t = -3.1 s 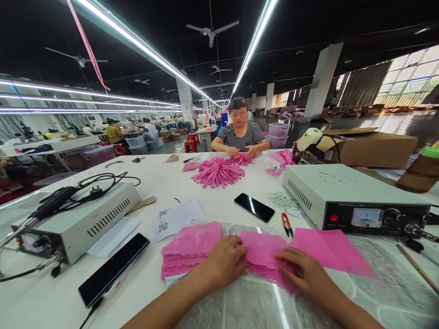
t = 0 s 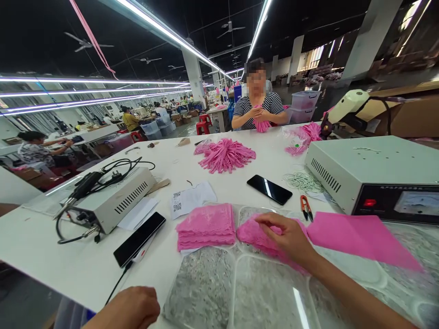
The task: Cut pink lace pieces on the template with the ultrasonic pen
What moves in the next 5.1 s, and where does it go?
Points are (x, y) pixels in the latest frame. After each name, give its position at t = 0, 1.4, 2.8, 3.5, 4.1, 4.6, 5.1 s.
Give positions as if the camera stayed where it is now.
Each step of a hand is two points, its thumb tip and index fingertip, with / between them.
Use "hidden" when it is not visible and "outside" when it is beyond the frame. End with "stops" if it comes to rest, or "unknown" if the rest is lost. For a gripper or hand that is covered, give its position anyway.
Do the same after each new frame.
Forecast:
pink lace piece: (259, 234) (259, 234) (272, 237) (271, 240) (277, 239) (279, 232) (272, 233)
right hand: (262, 224)/(254, 222) (274, 241)/(275, 242) (290, 236)/(280, 236) (292, 224)/(285, 223) (302, 242)/(294, 243) (299, 226)/(301, 229) (301, 217)/(299, 216)

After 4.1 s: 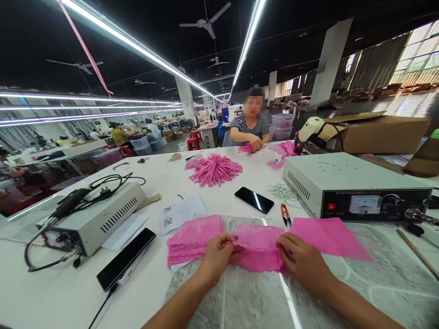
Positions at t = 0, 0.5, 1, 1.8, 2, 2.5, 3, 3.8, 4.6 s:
pink lace piece: (258, 240) (259, 235) (254, 235) (254, 213) (251, 216) (253, 215) (255, 311) (244, 308) (244, 308)
pink lace piece: hidden hidden hidden hidden hidden (257, 246) (257, 246) (245, 247) (256, 250)
left hand: (232, 245)/(236, 244) (234, 236)/(234, 233) (232, 223)/(231, 225) unknown
right hand: (283, 246)/(276, 248) (280, 232)/(282, 235) (279, 222)/(279, 222) (267, 200)/(265, 201) (269, 204)/(266, 202) (273, 211)/(277, 216) outside/(273, 323) (241, 258)/(234, 252) (247, 229)/(251, 233)

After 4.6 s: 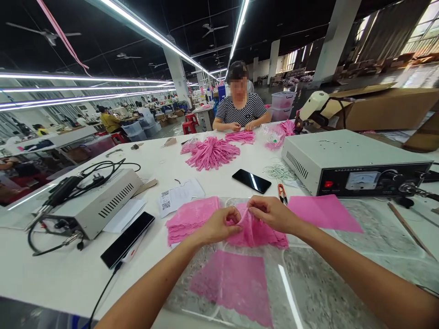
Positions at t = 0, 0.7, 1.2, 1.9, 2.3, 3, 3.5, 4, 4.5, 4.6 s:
pink lace piece: (252, 228) (261, 223) (299, 232) (322, 281) (329, 270) (357, 278) stops
left hand: (241, 229)/(240, 225) (238, 237)/(242, 229) (290, 252)/(289, 254) (293, 263)/(302, 257) (270, 239)/(279, 226) (315, 270)/(314, 270) (330, 324)/(329, 304) (256, 262)/(263, 254) (293, 221)/(292, 216) (297, 222)/(294, 213)
right hand: (244, 210)/(247, 213) (279, 204)/(280, 210) (320, 233)/(316, 240) (340, 292)/(329, 300) (348, 319)/(323, 304) outside/(414, 328) unknown

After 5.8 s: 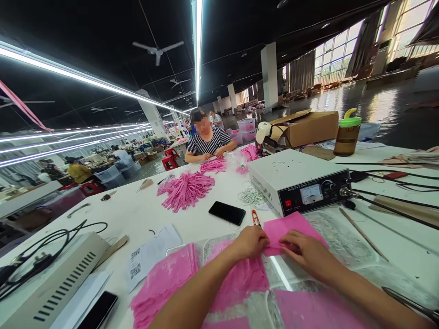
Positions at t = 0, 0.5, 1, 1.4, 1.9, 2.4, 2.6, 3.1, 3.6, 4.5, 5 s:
plain pink mesh piece: (292, 228) (277, 233) (291, 229) (292, 231) (295, 231) (294, 231) (283, 234) (321, 310) (339, 322) outside outside

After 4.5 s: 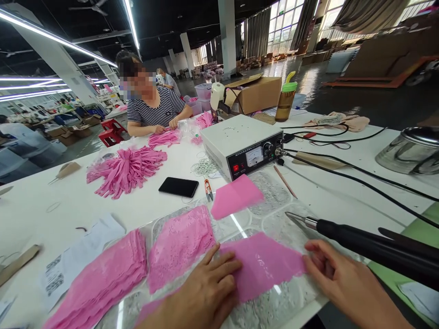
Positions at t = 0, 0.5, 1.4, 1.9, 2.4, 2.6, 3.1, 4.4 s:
plain pink mesh piece: (237, 196) (237, 196) (230, 198) outside outside outside outside hidden
left hand: (234, 298)/(238, 302) (220, 214)/(218, 210) (213, 204)/(215, 208) (138, 310)/(148, 313) outside outside (231, 290)/(245, 274) (266, 272)/(280, 268)
right hand: (303, 258)/(306, 258) (225, 214)/(227, 210) (233, 202)/(235, 201) (211, 289)/(204, 299) outside (231, 312)/(218, 322) (311, 270)/(296, 263) (329, 273)/(312, 267)

